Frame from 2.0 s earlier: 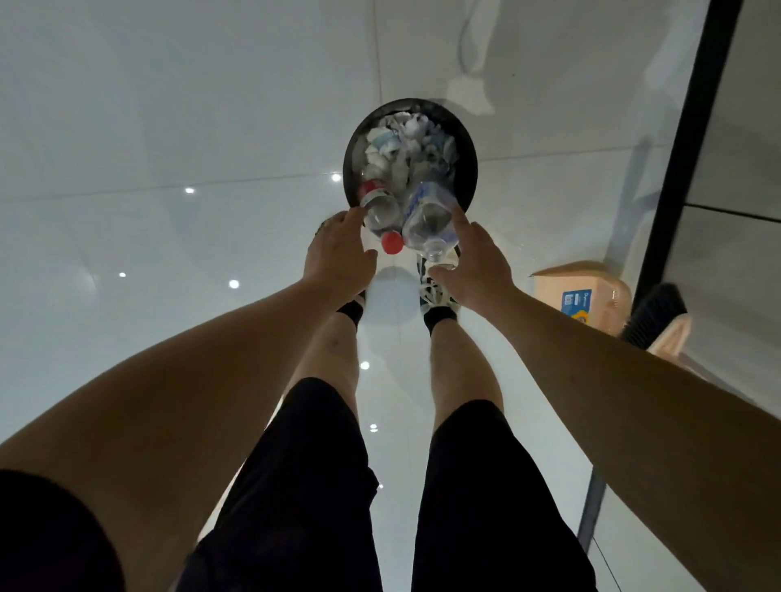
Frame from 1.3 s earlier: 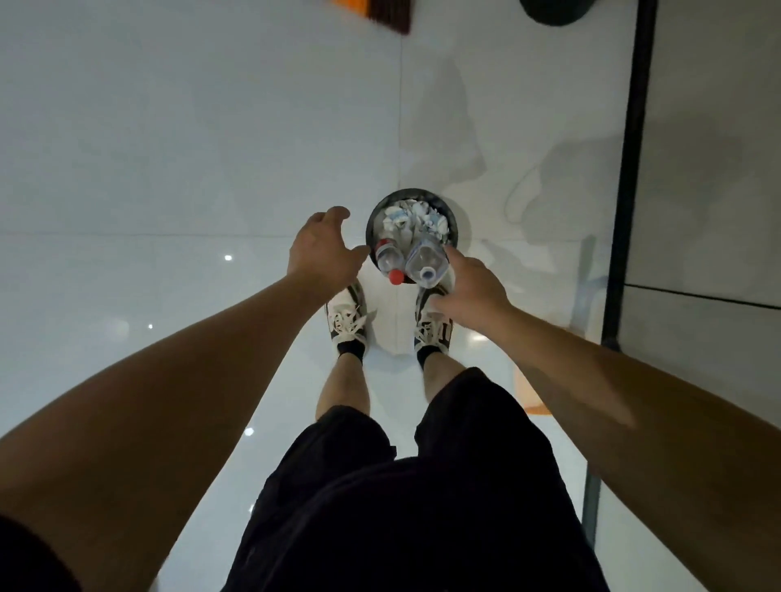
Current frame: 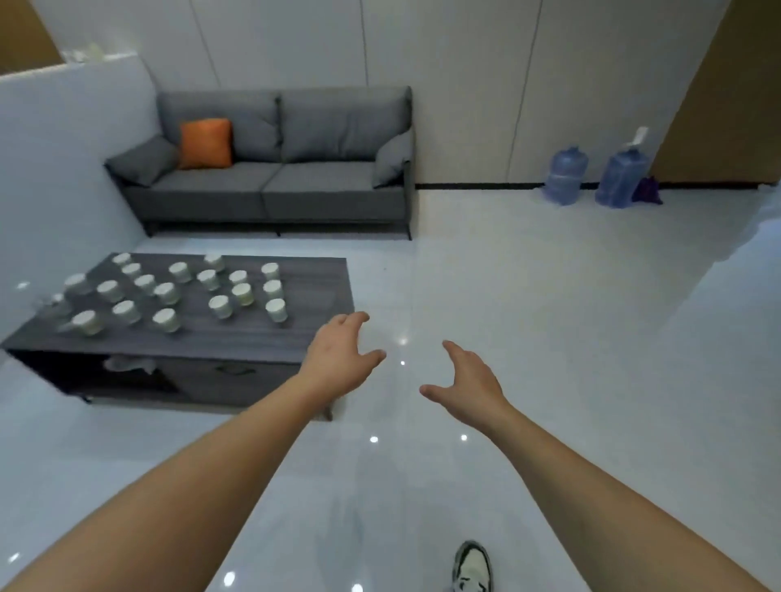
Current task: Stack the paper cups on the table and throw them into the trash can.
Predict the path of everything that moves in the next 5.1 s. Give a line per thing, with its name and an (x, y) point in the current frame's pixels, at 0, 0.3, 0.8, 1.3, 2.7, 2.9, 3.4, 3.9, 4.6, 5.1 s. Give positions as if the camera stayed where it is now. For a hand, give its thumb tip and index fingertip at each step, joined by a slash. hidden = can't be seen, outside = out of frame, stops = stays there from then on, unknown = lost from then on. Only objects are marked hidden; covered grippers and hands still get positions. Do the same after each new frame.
paper cup: (87, 322) (87, 322) (87, 322) (87, 322) (87, 322) (87, 322) (83, 324) (89, 281) (102, 304) (101, 304)
paper cup: hidden (56, 304) (56, 304) (56, 304) (56, 304) (56, 304) (56, 304) (56, 304) (56, 272) (80, 287)
left hand: (383, 347)/(365, 312) (262, 317)/(238, 298) (215, 319)/(193, 313) (152, 297)/(136, 295) (27, 293)/(7, 294) (34, 299)/(21, 294) (30, 318)/(24, 308) (33, 297)/(27, 290) (53, 270)/(52, 261) (73, 287)/(78, 276)
right hand: (420, 386)/(448, 340) (307, 343)/(323, 309) (263, 325)/(276, 306) (195, 298)/(211, 287) (43, 309)/(70, 305) (47, 317)/(76, 303) (70, 325)/(81, 319) (73, 282)/(88, 270) (85, 305)/(104, 295) (86, 305)/(104, 294)

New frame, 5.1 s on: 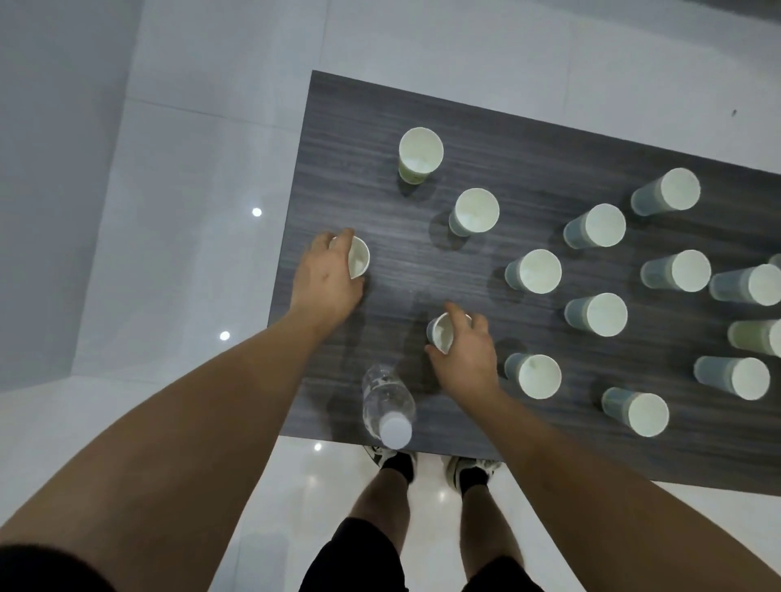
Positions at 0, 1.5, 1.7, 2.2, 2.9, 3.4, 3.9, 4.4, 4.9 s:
paper cup: (447, 332) (595, 294) (640, 320) (591, 332) (635, 419) (662, 392) (715, 262) (742, 208) (659, 277)
paper cup: (353, 256) (552, 227) (576, 268) (543, 307) (547, 384) (589, 344) (640, 219) (632, 204) (718, 208)
paper cup: (535, 375) (535, 375) (535, 375) (535, 375) (544, 389) hidden hidden hidden hidden
paper cup: (638, 411) (638, 411) (638, 411) (638, 411) (619, 408) hidden hidden hidden hidden
left hand: (361, 278)/(347, 229) (573, 250)/(570, 198) (593, 290)/(600, 238) (554, 327)/(563, 286) (566, 408)/(565, 360) (609, 374)/(610, 321) (669, 239)/(658, 188) (666, 218)/(645, 176) (749, 226)/(745, 169)
right hand: (429, 345)/(446, 302) (582, 297)/(621, 259) (629, 316)/(672, 293) (580, 342)/(611, 309) (623, 424)/(664, 405) (650, 397)/(692, 373) (703, 265)/(745, 241) (736, 201)/outside (656, 282)/(671, 251)

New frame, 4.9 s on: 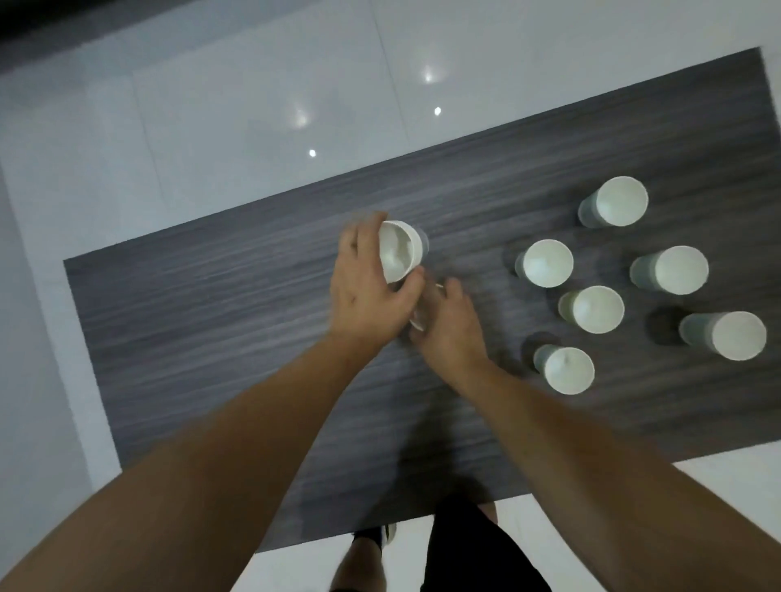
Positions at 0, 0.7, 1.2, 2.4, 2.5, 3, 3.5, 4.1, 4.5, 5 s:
paper cup: (426, 309) (656, 367) (643, 365) outside outside (745, 332) outside (627, 216) (657, 325) (593, 429)
paper cup: (398, 250) (549, 300) (602, 395) (778, 393) outside (755, 263) (686, 292) (595, 310) (527, 357) (518, 441)
green paper cup: (593, 309) (593, 309) (622, 349) hidden hidden hidden hidden hidden hidden hidden
blue and white paper cup: (672, 270) (672, 270) (672, 270) (672, 270) (672, 270) (672, 270) (542, 302) (515, 381) (515, 381) (503, 383)
left hand: (418, 268)/(383, 215) (552, 320)/(559, 268) (599, 423)/(596, 363) (777, 427)/outside outside (749, 296)/(756, 236) (684, 321)/(683, 279) (605, 332)/(593, 278) (546, 375)/(513, 328) (526, 464)/(513, 412)
right hand: (411, 324)/(420, 282) (624, 367)/(689, 345) (614, 366)/(667, 349) outside outside (710, 335)/(763, 306) (769, 255)/outside (607, 236)/(633, 184) (636, 340)/(661, 303) (575, 436)/(596, 407)

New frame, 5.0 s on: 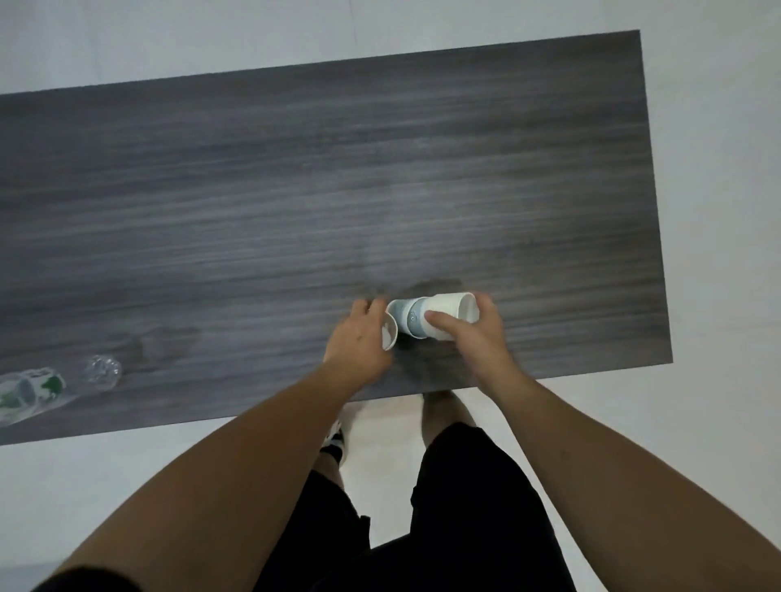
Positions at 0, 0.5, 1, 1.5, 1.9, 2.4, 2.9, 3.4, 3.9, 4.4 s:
clear plastic bottle with white cap and green label: (46, 388) (46, 388) (46, 388) (46, 388) (46, 388) (46, 388) (53, 392) (188, 337) outside outside
paper cup: (444, 314) (368, 378) (600, 430) outside outside (189, 456) (117, 431) (238, 416) outside hidden
paper cup: (384, 330) (316, 391) (524, 445) outside outside hidden hidden hidden hidden hidden
blue and white paper cup: (404, 316) (361, 314) hidden hidden hidden hidden hidden hidden hidden hidden
left hand: (387, 350)/(385, 304) (323, 426)/(328, 348) (514, 503)/(566, 408) outside outside (229, 561)/(152, 429) outside (119, 355)/(100, 344) outside unknown
right hand: (426, 315)/(453, 299) (348, 376)/(376, 357) (623, 433)/(603, 402) unknown

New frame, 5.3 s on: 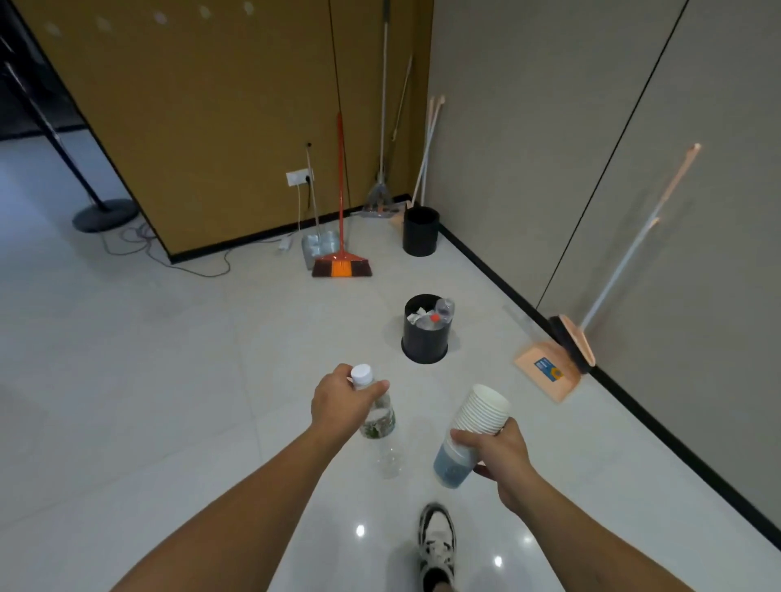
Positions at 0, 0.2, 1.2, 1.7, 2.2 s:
clear plastic bottle with white cap and green label: (377, 417) (381, 336) (431, 216) (421, 223) (421, 243)
paper cup: (473, 432) (457, 367) (479, 252) (451, 246) (431, 272)
left hand: (387, 379)/(363, 378) (381, 323)/(361, 325) (422, 238)/(407, 242) (413, 255)/(404, 254) (419, 272)/(409, 273)
right hand: (450, 433)/(480, 418) (439, 367)/(463, 358) (470, 250)/(487, 249) (444, 247)/(456, 246) (438, 277)/(438, 269)

